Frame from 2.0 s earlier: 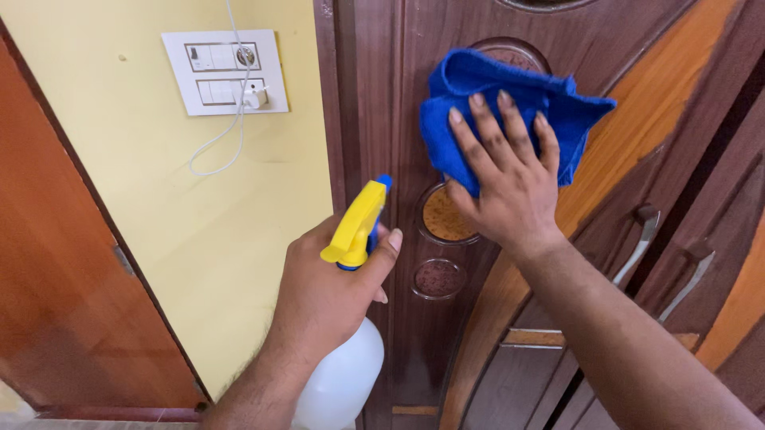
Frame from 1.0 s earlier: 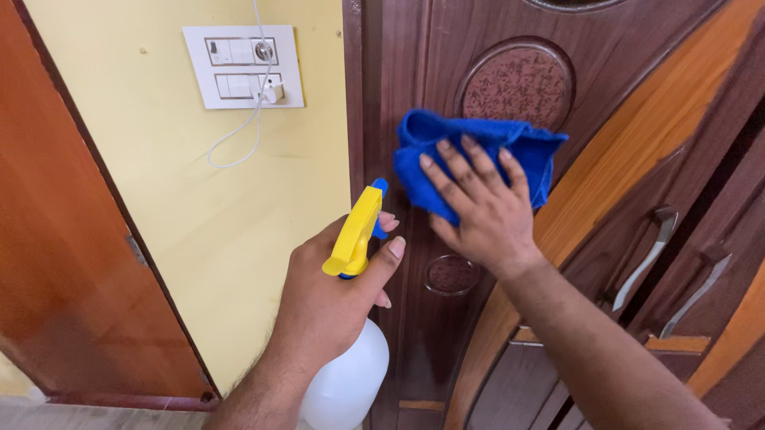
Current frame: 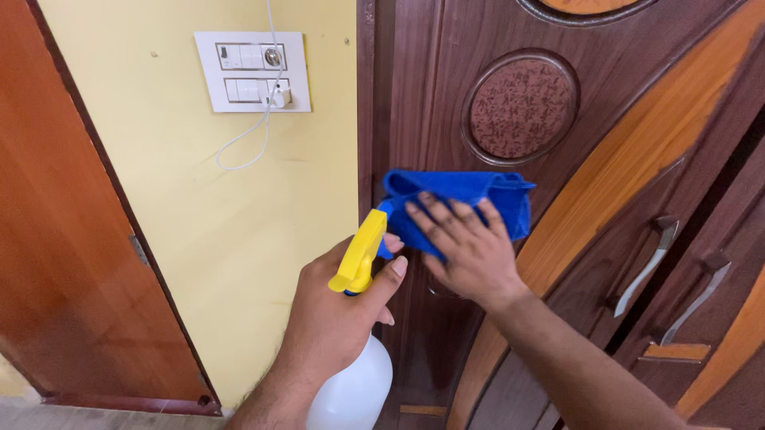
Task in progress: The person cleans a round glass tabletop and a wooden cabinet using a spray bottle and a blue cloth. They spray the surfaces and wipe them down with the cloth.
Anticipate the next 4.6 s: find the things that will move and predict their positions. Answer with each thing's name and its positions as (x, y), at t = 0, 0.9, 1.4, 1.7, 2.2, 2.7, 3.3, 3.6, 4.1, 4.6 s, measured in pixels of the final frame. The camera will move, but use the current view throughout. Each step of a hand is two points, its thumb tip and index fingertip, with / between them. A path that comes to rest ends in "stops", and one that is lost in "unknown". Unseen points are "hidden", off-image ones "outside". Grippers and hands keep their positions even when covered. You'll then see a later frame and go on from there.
spray bottle with yellow nozzle: (354, 313) (368, 332) (376, 332) (379, 332) (383, 331) (406, 333) (415, 322) (428, 322) (435, 321) (446, 323)
blue cloth: (457, 210) (476, 204) (536, 160) (483, 185) (523, 219) (521, 197) (559, 198) (537, 180) (542, 229) (534, 204)
left hand: (400, 267)/(394, 246) (412, 281)/(398, 286) (427, 286)/(414, 266) (429, 285)/(416, 265) (431, 286)/(419, 267) (446, 293)/(435, 286) (457, 283)/(450, 274) (466, 280)/(454, 284) (477, 280)/(460, 263) (492, 282)/(474, 267)
right hand: (422, 246)/(413, 203) (438, 245)/(430, 199) (478, 199)/(488, 150) (437, 226)/(437, 178) (476, 254)/(478, 209) (468, 230)/(474, 185) (505, 228)/(517, 184) (483, 222)/(492, 173) (490, 260)/(499, 218) (482, 241)/(488, 198)

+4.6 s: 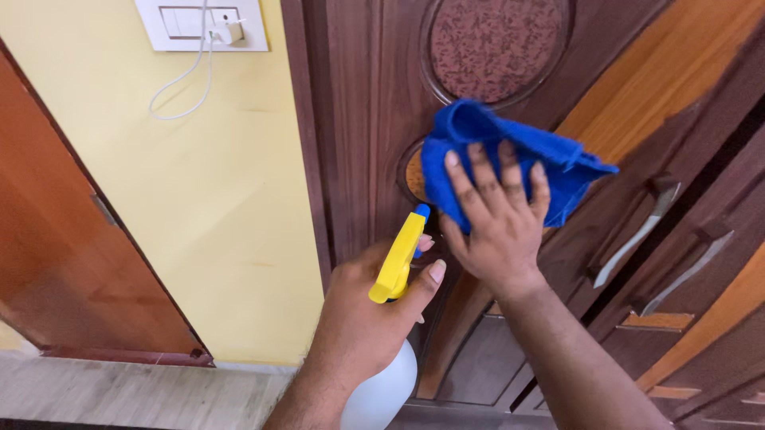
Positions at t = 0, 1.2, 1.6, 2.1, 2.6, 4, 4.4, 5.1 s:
spray bottle with yellow nozzle: (387, 317) (481, 331) (506, 327) (542, 320) (560, 319) (456, 308) (406, 308) (348, 301)
blue cloth: (508, 165) (563, 208) (652, 152) (590, 198) (662, 154) (574, 171) (538, 204) (459, 202)
left hand: (440, 269)/(427, 247) (532, 286)/(520, 276) (555, 288)/(537, 282) (590, 285)/(568, 258) (608, 282)/(581, 256) (497, 262)/(479, 245) (447, 269)/(433, 264) (389, 260)/(382, 241)
right hand: (446, 209)/(453, 159) (501, 240)/(517, 192) (560, 190)/(597, 141) (527, 238)/(544, 186) (576, 194)/(613, 144) (505, 211)/(524, 163) (484, 235)/(497, 194) (417, 236)/(418, 195)

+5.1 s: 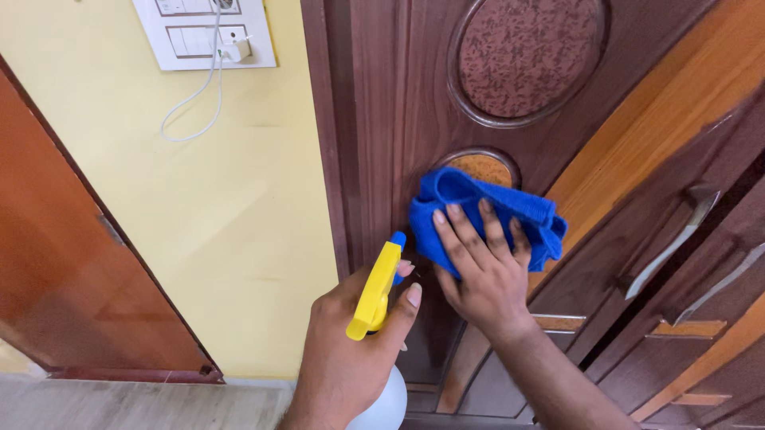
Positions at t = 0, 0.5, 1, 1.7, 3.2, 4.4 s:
spray bottle with yellow nozzle: (375, 334) (342, 337) (313, 335) (289, 330) (289, 342) (321, 351)
blue cloth: (484, 221) (502, 176) (441, 229) (406, 200) (450, 242) (484, 219)
left hand: (419, 291)/(408, 268) (384, 295)/(378, 268) (353, 294)/(352, 269) (326, 287)/(320, 288) (328, 302)/(329, 284) (358, 326)/(361, 321)
right hand: (439, 257)/(440, 215) (434, 216)/(450, 170) (401, 260)/(399, 221) (365, 236)/(361, 192) (408, 277)/(408, 240) (436, 257)/(438, 219)

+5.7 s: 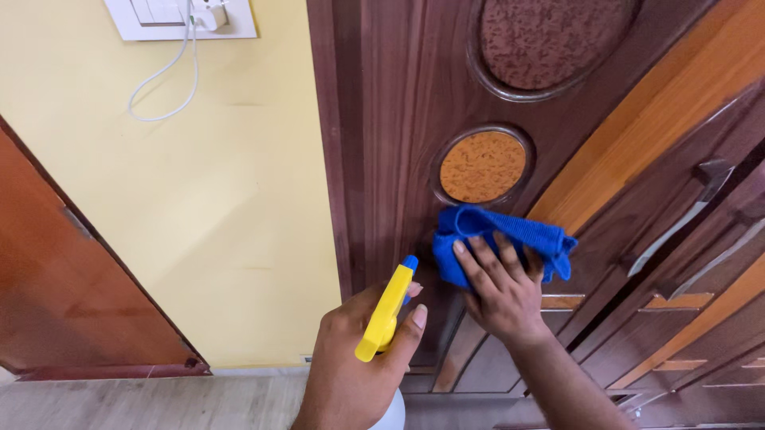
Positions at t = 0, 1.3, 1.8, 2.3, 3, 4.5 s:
spray bottle with yellow nozzle: (381, 346) (481, 338) (498, 337) (508, 340) (586, 330) (658, 276)
blue cloth: (501, 245) (623, 218) (602, 208) (702, 209) (740, 187) (689, 208)
left hand: (420, 310)/(411, 287) (521, 304)/(503, 283) (538, 303)/(519, 279) (551, 306)/(528, 284) (638, 301)/(611, 301) (712, 257)/(682, 227)
right hand: (468, 276)/(458, 245) (553, 248)/(575, 213) (541, 251)/(549, 213) (662, 236)/(663, 216) (692, 229)/(703, 192) (643, 240)/(673, 219)

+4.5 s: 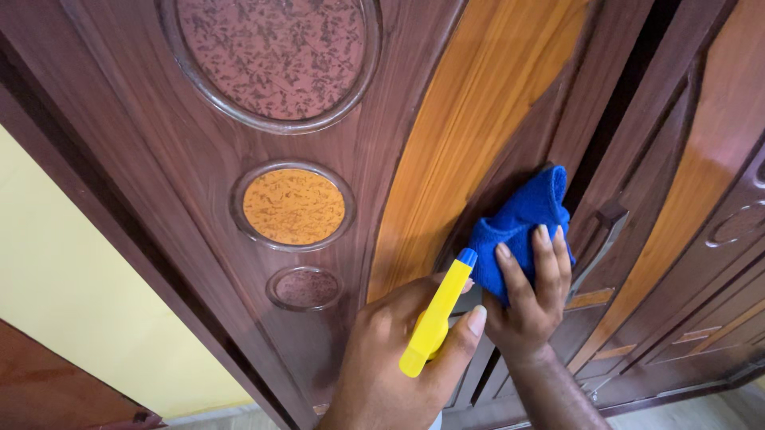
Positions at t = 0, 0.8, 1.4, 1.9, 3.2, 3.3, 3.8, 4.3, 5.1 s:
spray bottle with yellow nozzle: (428, 342) (428, 372) (421, 392) (404, 409) outside outside outside outside outside
blue cloth: (524, 233) (541, 222) (527, 245) (524, 238) (434, 243) (424, 248) (396, 284) (329, 288) (265, 287)
left hand: (477, 316)/(465, 276) (477, 349)/(463, 303) (469, 369)/(460, 332) (456, 384)/(450, 342) (309, 383)/(303, 366) (307, 381)/(298, 377) (245, 389)/(251, 361) (208, 388)/(218, 361) (147, 387)/(161, 359)
right hand: (491, 269)/(502, 249) (519, 268)/(516, 238) (475, 294)/(479, 264) (462, 299)/(474, 275) (377, 296)/(378, 255) (365, 301)/(364, 261) (355, 330)/(348, 296) (282, 338)/(275, 303) (227, 340)/(215, 309)

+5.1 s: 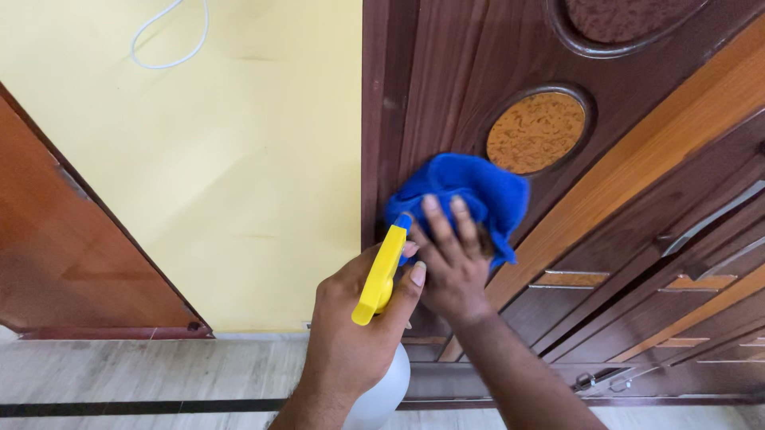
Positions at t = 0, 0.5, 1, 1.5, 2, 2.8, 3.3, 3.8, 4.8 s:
spray bottle with yellow nozzle: (379, 319) (353, 324) (342, 329) (349, 342) (374, 353) (404, 367) (419, 369) (439, 366) (489, 356)
blue cloth: (460, 207) (473, 225) (413, 233) (482, 223) (437, 241) (461, 254) (507, 239) (522, 254) (594, 236)
left hand: (419, 272)/(408, 252) (393, 276)/(386, 259) (382, 289)/(379, 272) (393, 307)/(383, 301) (418, 318)/(402, 320) (446, 327)/(435, 305) (463, 328)/(449, 306) (484, 324)/(470, 303) (534, 316)/(515, 298)
right hand: (408, 253)/(407, 220) (424, 265)/(425, 228) (381, 282)/(367, 250) (430, 261)/(439, 224) (402, 289)/(397, 252) (430, 300)/(425, 265) (456, 282)/(465, 245) (480, 292)/(484, 257) (530, 271)/(548, 238)

